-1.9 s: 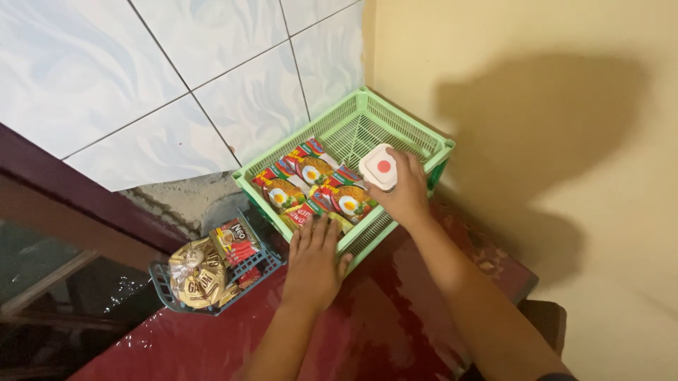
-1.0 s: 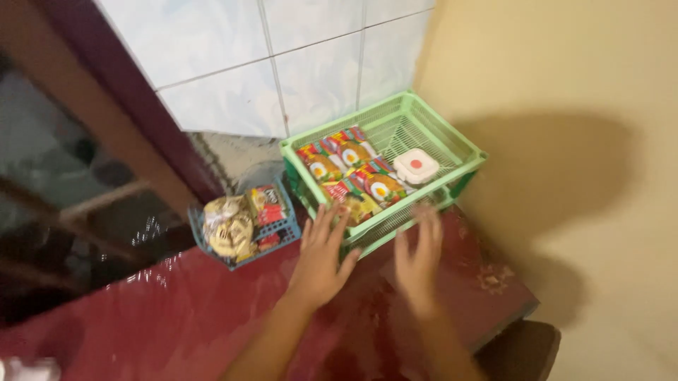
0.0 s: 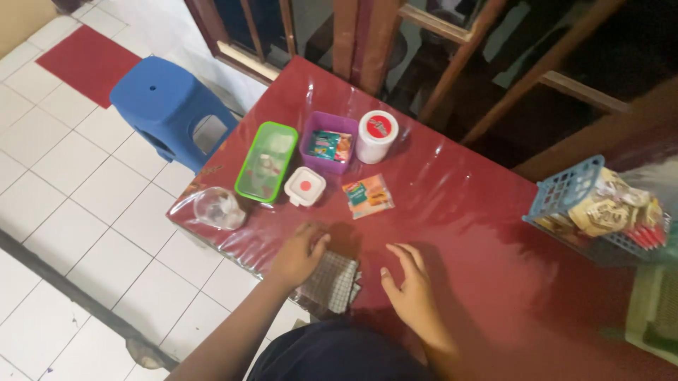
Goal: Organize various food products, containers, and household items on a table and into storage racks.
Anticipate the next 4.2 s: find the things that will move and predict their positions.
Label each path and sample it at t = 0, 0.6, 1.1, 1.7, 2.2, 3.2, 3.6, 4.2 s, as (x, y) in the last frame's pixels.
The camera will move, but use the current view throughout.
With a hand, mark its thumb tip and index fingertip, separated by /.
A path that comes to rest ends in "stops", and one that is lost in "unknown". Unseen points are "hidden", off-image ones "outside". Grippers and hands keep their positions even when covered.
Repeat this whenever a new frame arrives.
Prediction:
small white square container with red dot: (305, 186) (316, 181) (369, 219) outside outside outside outside outside
left hand: (326, 239)/(326, 231) (316, 195)/(312, 185) (374, 240)/(363, 201) outside outside outside outside (386, 319)/(388, 312)
right hand: (385, 271)/(390, 246) (384, 268)/(386, 249) (444, 300)/(448, 283) outside outside outside outside (519, 323)/(512, 336)

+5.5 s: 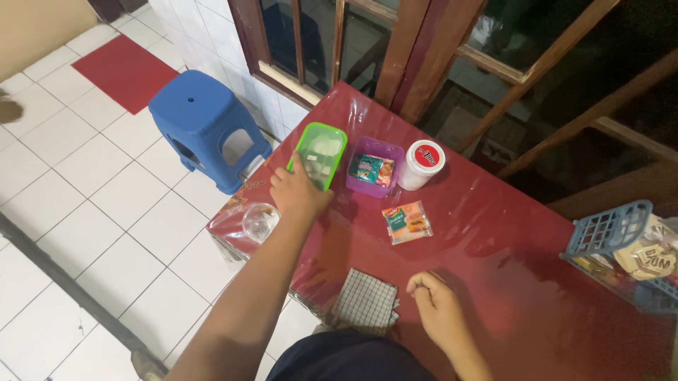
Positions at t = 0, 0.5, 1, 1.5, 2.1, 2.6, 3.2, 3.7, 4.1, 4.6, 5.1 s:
rectangular box with green lid: (318, 157) (456, 229) (652, 355) outside outside outside outside outside stops
clear plastic jar with white contents: (261, 222) (261, 222) (261, 222) (261, 222) (261, 222) (261, 222) (261, 222) (261, 222) (261, 222) (261, 222) (277, 201)
left hand: (329, 196)/(292, 152) (439, 285)/(420, 204) (636, 365)/(603, 326) outside outside outside outside outside (611, 318)/(669, 357) (384, 253)/(391, 255) (302, 203)/(261, 189)
right hand: (420, 289)/(413, 289) (452, 258)/(443, 241) (650, 375)/(614, 344) outside outside outside outside outside (635, 378)/(636, 337) (455, 274)/(446, 266) (407, 268)/(402, 257)

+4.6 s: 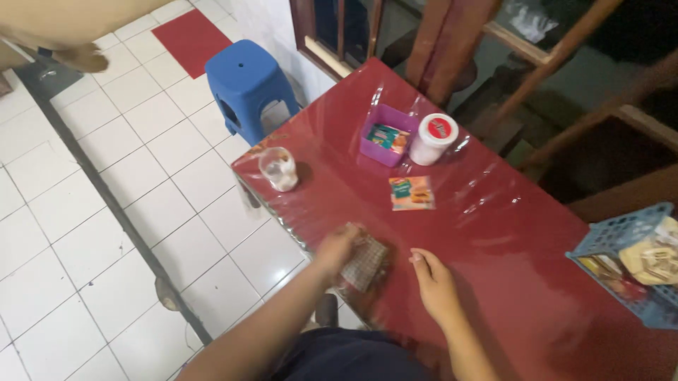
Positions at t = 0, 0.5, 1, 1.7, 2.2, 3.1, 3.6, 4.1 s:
clear plastic jar with white contents: (279, 169) (273, 164) (389, 238) outside outside outside stops
left hand: (356, 226)/(365, 231) (293, 169)/(260, 151) (389, 260)/(389, 211) outside outside (548, 357)/(542, 331) (416, 223)/(411, 204) (385, 144)/(386, 165)
right hand: (416, 257)/(413, 250) (372, 242)/(372, 234) (383, 273)/(419, 240) outside outside (563, 380)/(570, 368) (445, 265)/(447, 254) (431, 228)/(432, 220)

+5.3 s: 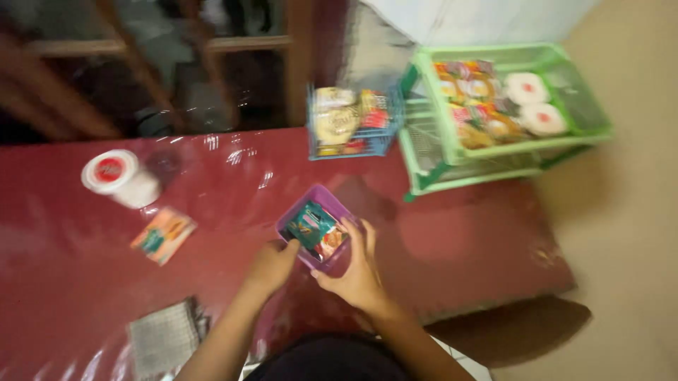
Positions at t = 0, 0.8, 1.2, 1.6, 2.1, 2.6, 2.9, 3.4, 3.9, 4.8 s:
purple tub holding sachets: (318, 228) (519, 156) (514, 152) (513, 153) (492, 155) (475, 160) stops
left hand: (295, 240)/(293, 245) (449, 210)/(434, 215) (440, 214)/(427, 219) (437, 219)/(424, 222) (438, 217)/(426, 219) (429, 217)/(416, 218) (405, 228)/(395, 229) (315, 262)/(317, 258) (185, 267)/(189, 262) (128, 185)/(94, 178)
right hand: (315, 274)/(346, 218) (502, 171)/(544, 160) (494, 168)/(530, 161) (491, 167)/(517, 165) (475, 153)/(499, 142) (477, 161)/(491, 148) (481, 210)/(477, 207) (350, 240)/(359, 255) (242, 242)/(240, 236) (220, 234)/(218, 229)

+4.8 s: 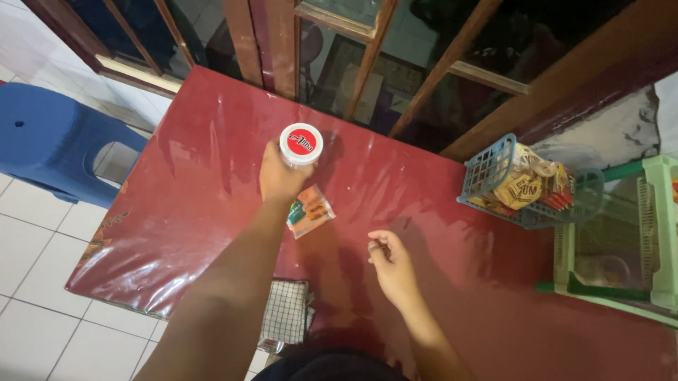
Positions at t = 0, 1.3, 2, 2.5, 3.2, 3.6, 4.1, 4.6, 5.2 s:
white jar with red lid label: (300, 149) outside outside outside outside hidden hidden hidden hidden
left hand: (317, 161)/(288, 140) (657, 348)/(657, 314) (649, 338)/(646, 313) (651, 335)/(638, 310) (531, 337)/(521, 316) (427, 339)/(418, 317) (300, 271)/(299, 267) (291, 238)/(282, 236) (287, 216)/(271, 209)
right hand: (371, 245)/(369, 237) outside outside (674, 278)/outside (577, 342)/(565, 348) (481, 333)/(472, 344) (391, 305)/(386, 301) (351, 280)/(348, 273) (358, 275)/(356, 269)

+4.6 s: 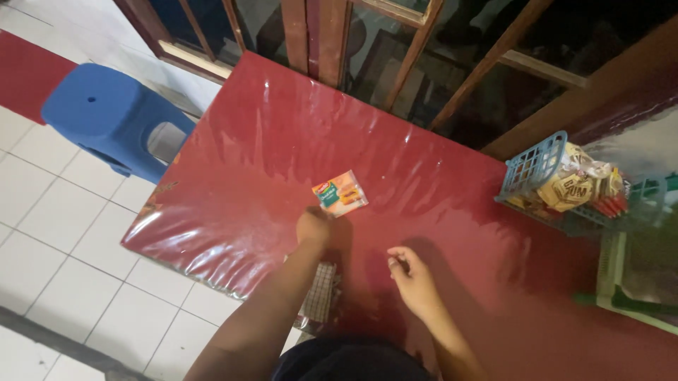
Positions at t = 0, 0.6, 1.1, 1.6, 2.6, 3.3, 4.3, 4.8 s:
orange and teal sachet: (340, 195) (350, 186) (354, 181) (347, 186) (527, 272) (595, 224) (630, 170) (620, 178)
left hand: (332, 215)/(322, 212) (332, 193)/(317, 184) (344, 187)/(322, 185) (344, 186)/(332, 172) (529, 268)/(541, 222) (605, 215)/(600, 206) (663, 170)/(659, 159) (479, 250)/(468, 244)
right hand: (392, 260)/(389, 253) (398, 257)/(396, 251) (398, 260)/(397, 255) (406, 263)/(404, 257) (529, 290)/(523, 283) (610, 260)/(604, 256) (617, 201)/(614, 197) (546, 268)/(542, 277)

